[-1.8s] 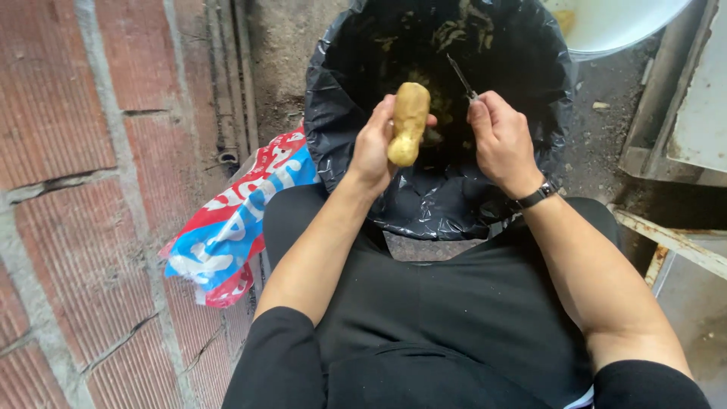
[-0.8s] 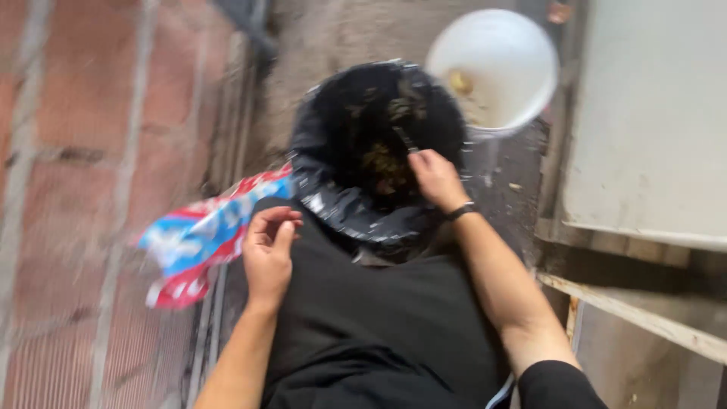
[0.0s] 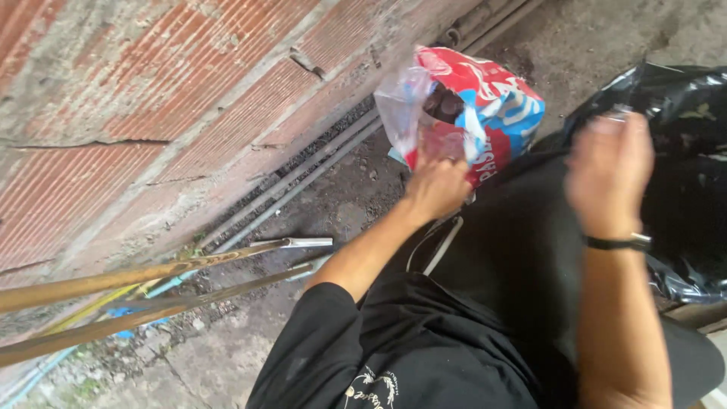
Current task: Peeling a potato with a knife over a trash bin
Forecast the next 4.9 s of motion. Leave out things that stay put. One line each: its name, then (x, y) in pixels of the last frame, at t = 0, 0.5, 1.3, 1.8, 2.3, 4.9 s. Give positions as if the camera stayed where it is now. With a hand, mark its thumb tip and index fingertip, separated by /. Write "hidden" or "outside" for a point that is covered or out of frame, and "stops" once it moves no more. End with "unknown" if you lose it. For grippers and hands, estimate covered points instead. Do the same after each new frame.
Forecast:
metal peeling knife: (618, 114) (535, 75) (519, 88) (582, 89) (581, 105) outside
red, blue and white plastic sack: (466, 114) (450, 107) (463, 92) (468, 103) (462, 98) hidden
left hand: (462, 178)/(459, 161) (451, 138)/(451, 153) (449, 144)/(444, 144) (421, 137)/(432, 153) (425, 171)/(395, 158) unknown
right hand: (605, 127)/(601, 129) (502, 98)/(519, 84) (478, 101)/(502, 107) (525, 103)/(553, 100) (525, 111)/(554, 113) outside

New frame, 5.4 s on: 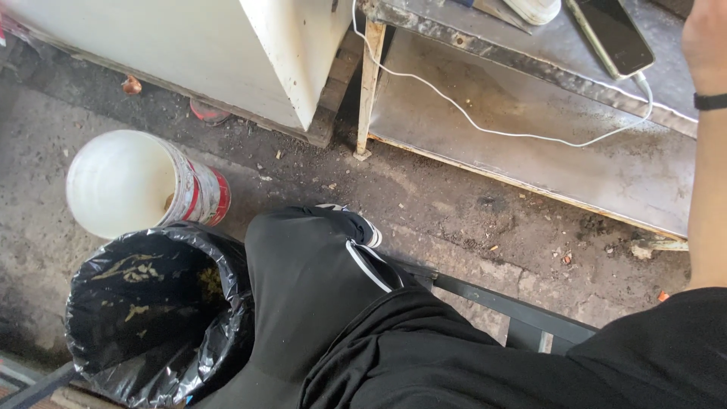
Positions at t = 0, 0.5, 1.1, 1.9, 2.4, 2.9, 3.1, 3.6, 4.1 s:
metal peeling knife: (547, 73) (415, 163) (227, 366) (229, 336) (244, 359) (235, 346) (232, 341) (248, 323) (244, 356)
oval brown-skinned potato: hidden outside (235, 358) (246, 360) (260, 355) (248, 357) (235, 365) (243, 357) (256, 361)
right hand: (668, 1)/outside (410, 176)/(411, 158) (228, 374)/(230, 355) (232, 328)/(242, 322) (241, 364)/(259, 338) (241, 324)/(256, 312) (225, 347)/(244, 334) (249, 322)/(261, 316) (241, 360)/(257, 340)

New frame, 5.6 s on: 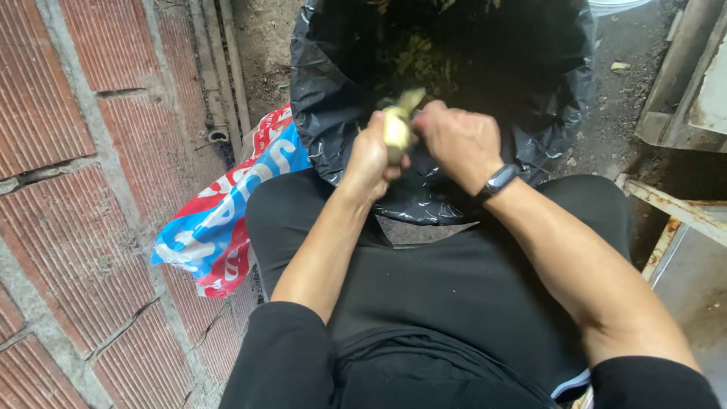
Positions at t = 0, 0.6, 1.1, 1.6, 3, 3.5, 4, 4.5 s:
metal peeling knife: hidden hidden (423, 138) (445, 95) (429, 133) (445, 105) (450, 98) (438, 103)
oval brown-skinned potato: (395, 135) (405, 138) (401, 122) (402, 122) (406, 128) (404, 124) (415, 135) (414, 135)
left hand: (380, 111)/(406, 130) (389, 114)/(414, 131) (377, 99)/(402, 105) (377, 96)/(403, 107) (387, 106)/(404, 113) (377, 105)/(398, 106) (395, 104)/(419, 121) (395, 110)/(425, 131)
right hand: (427, 120)/(443, 127) (438, 124)/(452, 127) (433, 135)/(444, 135) (448, 105)/(458, 117) (439, 134)/(459, 135) (447, 119)/(458, 119) (451, 106)/(470, 115) (448, 117)/(463, 125)

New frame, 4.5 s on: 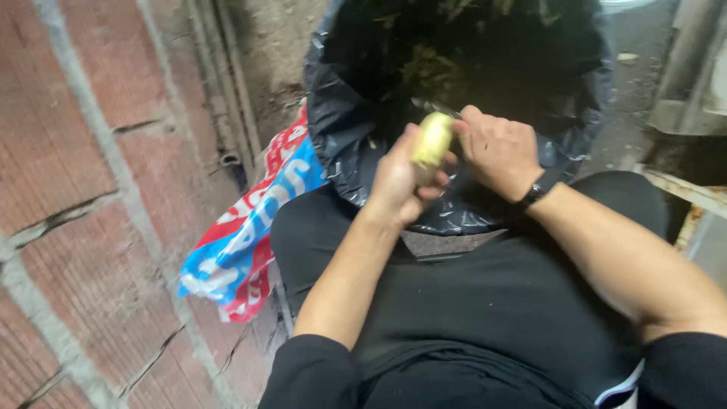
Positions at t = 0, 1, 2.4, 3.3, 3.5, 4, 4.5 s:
metal peeling knife: (453, 115) (436, 143) (440, 146) (467, 101) (461, 131) (476, 103) hidden
oval brown-skinned potato: (431, 147) (411, 128) (418, 141) (445, 141) (406, 132) (423, 138) (472, 139)
left hand: (412, 122)/(441, 142) (386, 107)/(415, 121) (390, 119)/(418, 121) (413, 117)/(450, 138) (382, 106)/(414, 114) (395, 115)/(428, 128) (436, 120)/(471, 136)
right hand: (463, 128)/(479, 136) (440, 140)/(457, 148) (443, 157)/(462, 147) (473, 115)/(492, 124) (469, 132)/(472, 134) (478, 116)/(489, 131) (472, 133)/(495, 140)

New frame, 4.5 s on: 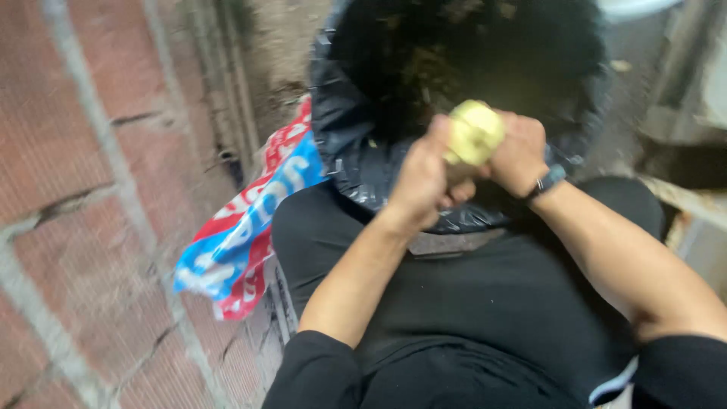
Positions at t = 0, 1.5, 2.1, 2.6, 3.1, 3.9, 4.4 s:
metal peeling knife: hidden (448, 139) (475, 103) (446, 149) (463, 104) (468, 144) (481, 130)
oval brown-skinned potato: (470, 140) (425, 135) (421, 130) (417, 135) (421, 117) (426, 139) (434, 142)
left hand: (436, 120)/(469, 136) (399, 113)/(427, 133) (396, 105)/(425, 121) (392, 114)/(412, 110) (448, 128)/(424, 100) (445, 134)/(425, 126) (449, 126)/(428, 128)
right hand: (468, 134)/(491, 142) (449, 149)/(467, 147) (477, 111)/(485, 129) (448, 165)/(464, 146) (474, 109)/(476, 128) (478, 145)/(493, 148) (472, 150)/(488, 162)

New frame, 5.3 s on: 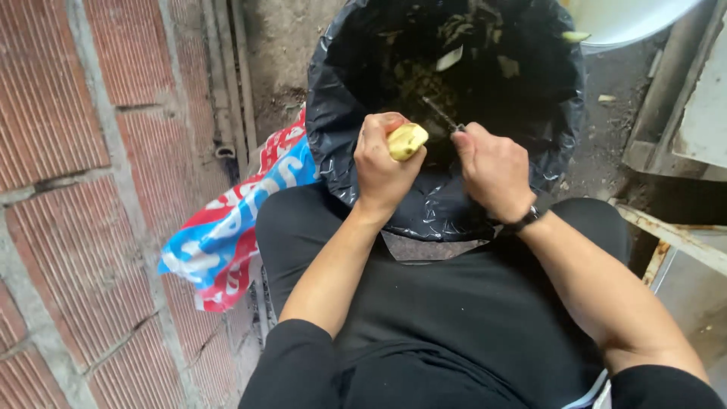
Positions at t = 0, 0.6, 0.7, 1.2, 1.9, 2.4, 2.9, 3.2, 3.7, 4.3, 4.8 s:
metal peeling knife: (456, 127) (470, 104) (471, 97) (452, 125) (454, 127) (454, 135) (449, 153) (470, 118) (444, 132) (446, 133) (439, 158)
oval brown-skinned potato: (404, 141) (409, 142) (405, 131) (416, 137) (425, 152) (417, 152) (421, 156) (419, 145) (411, 132) (417, 147) (414, 142)
left hand: (418, 144)/(402, 128) (425, 130)/(416, 117) (415, 116)/(410, 107) (437, 155)/(418, 105) (438, 176)/(431, 134) (438, 169)/(430, 142) (436, 173)/(430, 144) (438, 162)/(424, 134) (441, 154)/(408, 107) (431, 168)/(419, 137) (430, 172)/(417, 140)
right hand: (449, 143)/(467, 156) (480, 110)/(476, 138) (483, 101)/(478, 135) (456, 131)/(460, 138) (448, 143)/(473, 144) (447, 154)/(473, 154) (447, 165)/(470, 160) (468, 127)/(485, 138) (444, 141)/(456, 143) (443, 146)/(464, 150) (437, 164)/(459, 164)

